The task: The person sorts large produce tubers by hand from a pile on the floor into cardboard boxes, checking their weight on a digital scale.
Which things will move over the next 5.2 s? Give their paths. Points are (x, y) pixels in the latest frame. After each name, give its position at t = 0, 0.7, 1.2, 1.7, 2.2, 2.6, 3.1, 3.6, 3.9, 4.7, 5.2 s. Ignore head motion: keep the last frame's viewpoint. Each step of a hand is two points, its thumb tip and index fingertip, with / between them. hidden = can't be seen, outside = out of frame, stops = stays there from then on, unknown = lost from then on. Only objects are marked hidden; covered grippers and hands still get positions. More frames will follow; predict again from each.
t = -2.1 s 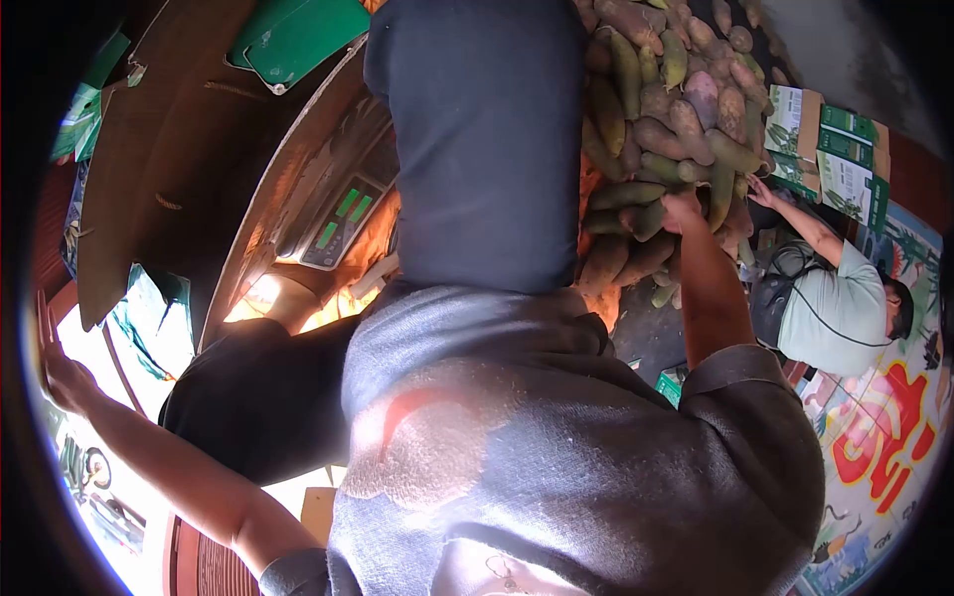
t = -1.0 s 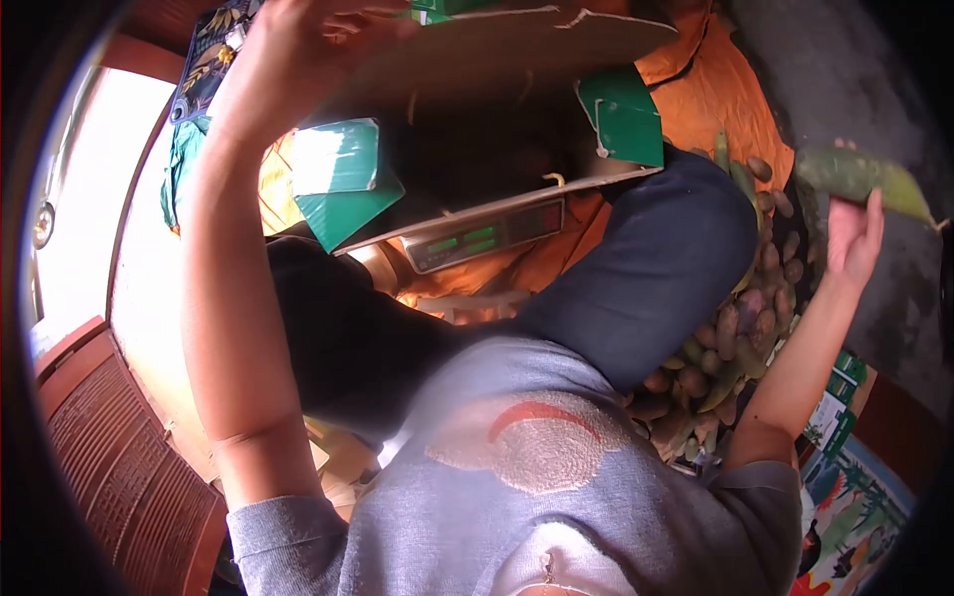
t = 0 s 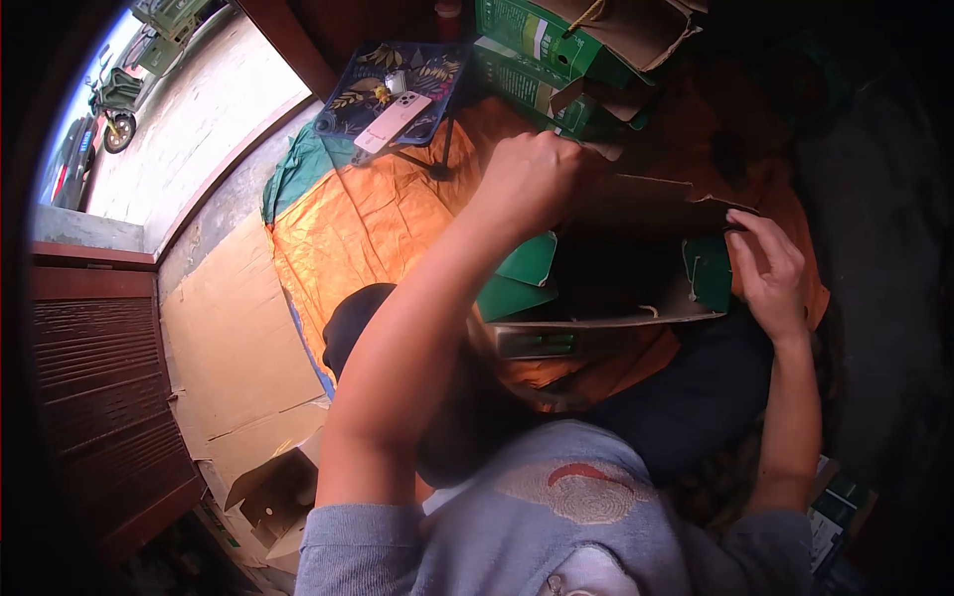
green and white cardboard gift box: (611, 261) (599, 262) (576, 244) (579, 246) (593, 250) (601, 257) (590, 253) (598, 257) (600, 268) (595, 245) (595, 245)
green radish with curved root: hidden hidden hidden hidden hidden (789, 370) (624, 273) hidden hidden hidden hidden
left hand: (582, 181)/(587, 172) (589, 200)/(594, 188) (552, 162)/(554, 150) (558, 167)/(558, 152) (596, 185)/(598, 176) (596, 183)/(601, 171) (581, 191)/(580, 179) (571, 186)/(573, 176) (585, 187)/(584, 177) (536, 108)/(534, 107) (427, 67)/(444, 81)
right hand: (741, 238)/(738, 210) (622, 447)/(635, 433) (627, 440)/(635, 437) (645, 441)/(651, 443) (674, 439)/(677, 441) (779, 389)/(800, 378) (659, 293)/(629, 249) (637, 256)/(632, 230) (849, 315)/(857, 297) (689, 442)/(699, 434) (708, 404)/(705, 408)

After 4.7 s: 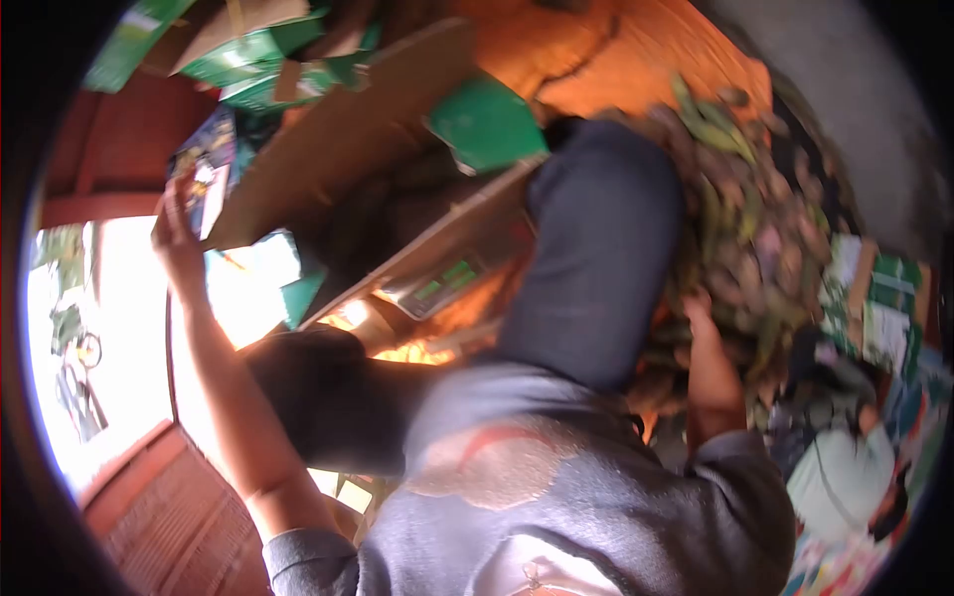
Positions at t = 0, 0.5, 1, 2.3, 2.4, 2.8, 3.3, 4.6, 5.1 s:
green and white cardboard gift box: (373, 186) (373, 186) (373, 186) (377, 185) (385, 183) (383, 190) (388, 210) (375, 183) (375, 183)
left hand: (170, 190)/(188, 173) (114, 244)/(133, 229) (125, 224)/(142, 209) (229, 197)/(231, 181) (237, 197)/(241, 184) (242, 191)/(246, 179) (227, 179)/(230, 167) (172, 183)/(175, 160) (159, 196)/(150, 175)
right hand: (683, 293)/(691, 280) (670, 246)/(675, 251) (662, 258)/(658, 258) (411, 216)/(395, 157) (416, 211)/(403, 160) (374, 240)/(340, 194) (694, 42)/(670, 38) (599, 363)/(599, 357) (633, 353)/(630, 351)

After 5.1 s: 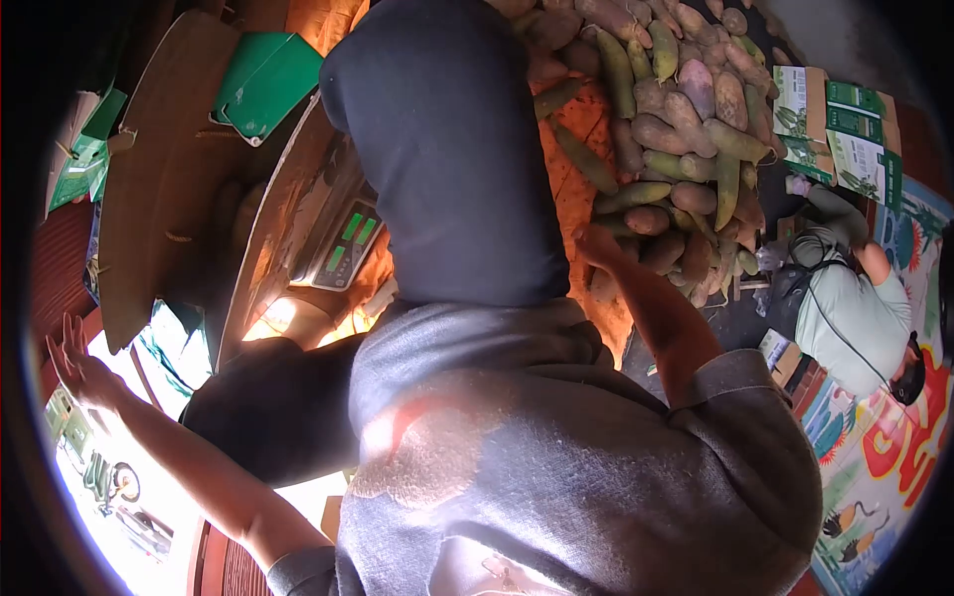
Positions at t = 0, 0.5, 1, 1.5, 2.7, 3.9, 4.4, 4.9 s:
green and white cardboard gift box: (216, 194) (216, 194) (216, 194) (216, 194) (195, 228) (171, 289) (206, 222) (190, 235)
slender green radish: (584, 158) (584, 158) hidden hidden (236, 173) hidden (272, 146) (272, 146)
left hand: (67, 339)/(56, 328) (80, 363)/(66, 345) (75, 379)/(66, 364) (78, 373)/(65, 358) (105, 294)/(100, 278) (62, 328)/(71, 311) (66, 332)/(51, 310) (121, 310)/(120, 307)
right hand: (578, 236)/(575, 235) (610, 198)/(613, 187) (544, 129)/(532, 106) (571, 80)/(580, 76) (215, 195)/(206, 191) outside (264, 204)/(220, 198) (267, 183)/(266, 176)

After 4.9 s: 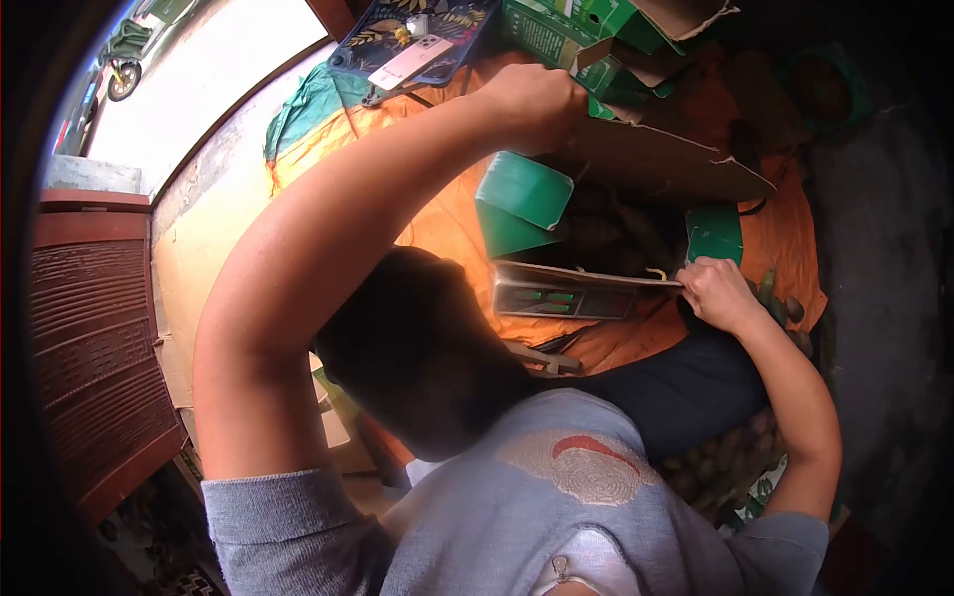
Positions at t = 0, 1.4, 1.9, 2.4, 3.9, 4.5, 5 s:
green and white cardboard gift box: (619, 209) (231, 365) (227, 383) stops
green and white cardboard gift box: hidden hidden outside outside (612, 46) (602, 166) (596, 205)
left hand: (563, 132)/(552, 123) (159, 368)/(162, 363) (148, 309)/(149, 261) outside (273, 48)/(320, 37) (486, 74)/(473, 68) (538, 128)/(527, 112)
right hand: (687, 287)/(693, 287) (283, 386)/(287, 385) (605, 101)/(590, 61) outside (855, 60)/(829, 44) (724, 244)/(720, 214) (749, 269)/(741, 257)

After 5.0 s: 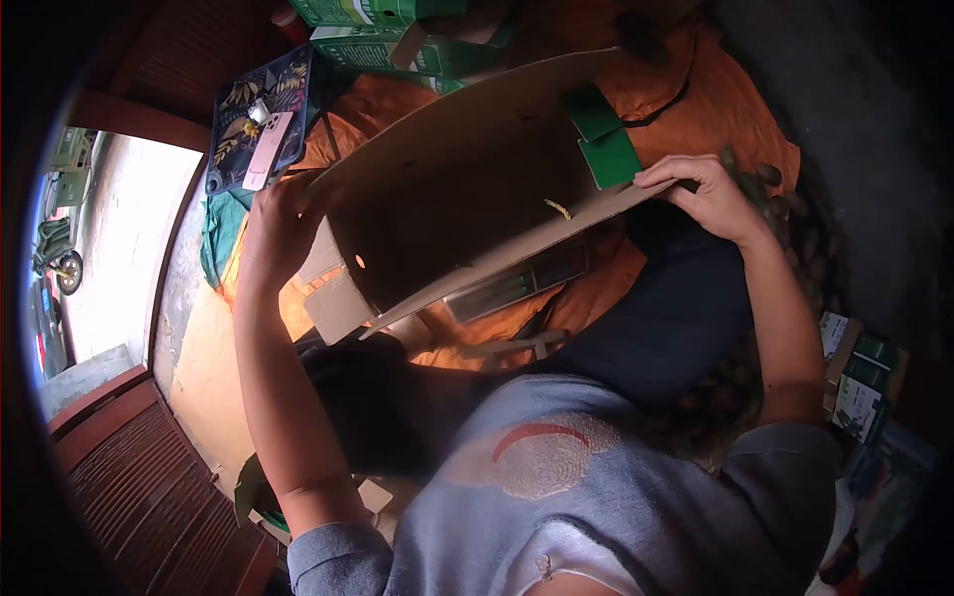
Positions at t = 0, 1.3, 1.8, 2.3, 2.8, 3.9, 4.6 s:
green and white cardboard gift box: (470, 201) (471, 207) (483, 200) (483, 200) (483, 200) (500, 242) (483, 213)
left hand: (339, 193)/(330, 178) (339, 189)/(330, 167) (243, 184)/(238, 159) (227, 190)/(217, 171) (288, 137)/(296, 111) (351, 203)/(363, 184) (245, 169)/(266, 125)
right hand: (661, 191)/(643, 184) (759, 274)/(756, 262) (675, 333)/(689, 321) (673, 330)/(685, 322) (725, 290)/(735, 287) (475, 251)/(466, 247) (788, 224)/(786, 207)

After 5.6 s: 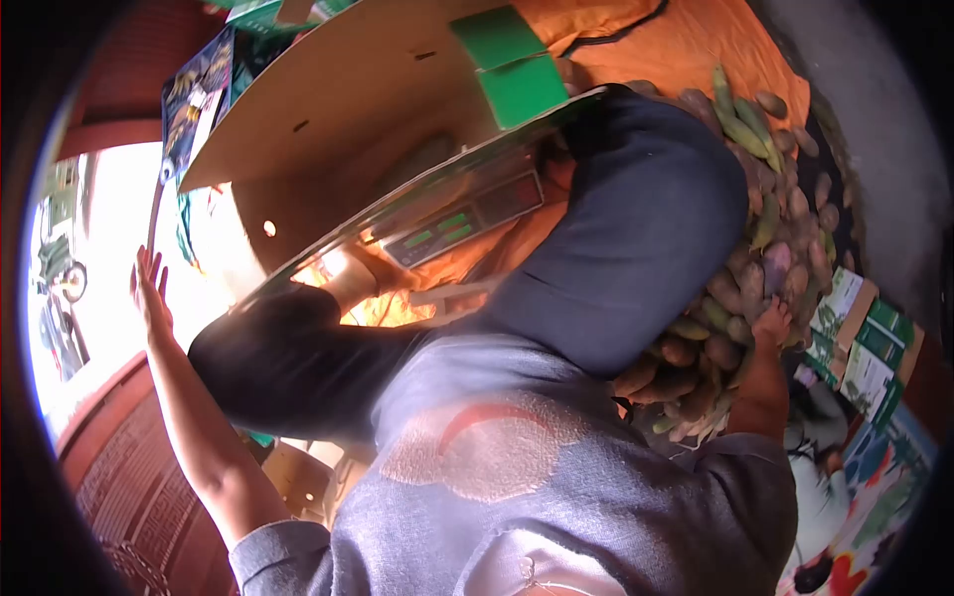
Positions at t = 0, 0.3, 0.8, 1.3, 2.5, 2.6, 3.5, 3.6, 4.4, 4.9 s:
green and white cardboard gift box: (380, 149) (380, 149) (380, 149) (395, 163) (385, 146) (385, 146) (385, 146) (385, 146) (385, 146) (397, 171)
plump pale green radish: (781, 310) (782, 311) (815, 193) (331, 88) hidden hidden hidden hidden hidden hidden
brown sweet potato: hidden hidden hidden hidden hidden hidden (750, 277) (750, 280) (841, 96) (350, 159)
left hand: (136, 256)/(142, 246) (131, 248)/(138, 236) (137, 163)/(149, 138) (198, 158)/(211, 138) (191, 157)/(205, 122) (157, 155)/(191, 120) (132, 251)/(121, 234) (130, 259)/(118, 244) (149, 135)/(169, 105) (212, 148)/(209, 158)
right hand: (763, 319)/(775, 297) (763, 314)/(774, 301) (823, 192)/(848, 191) (304, 65)/(309, 12) outside (805, 64)/(791, 43) (743, 292)/(769, 278) (742, 298)/(766, 282) (846, 114)/(856, 84) (376, 161)/(361, 129)

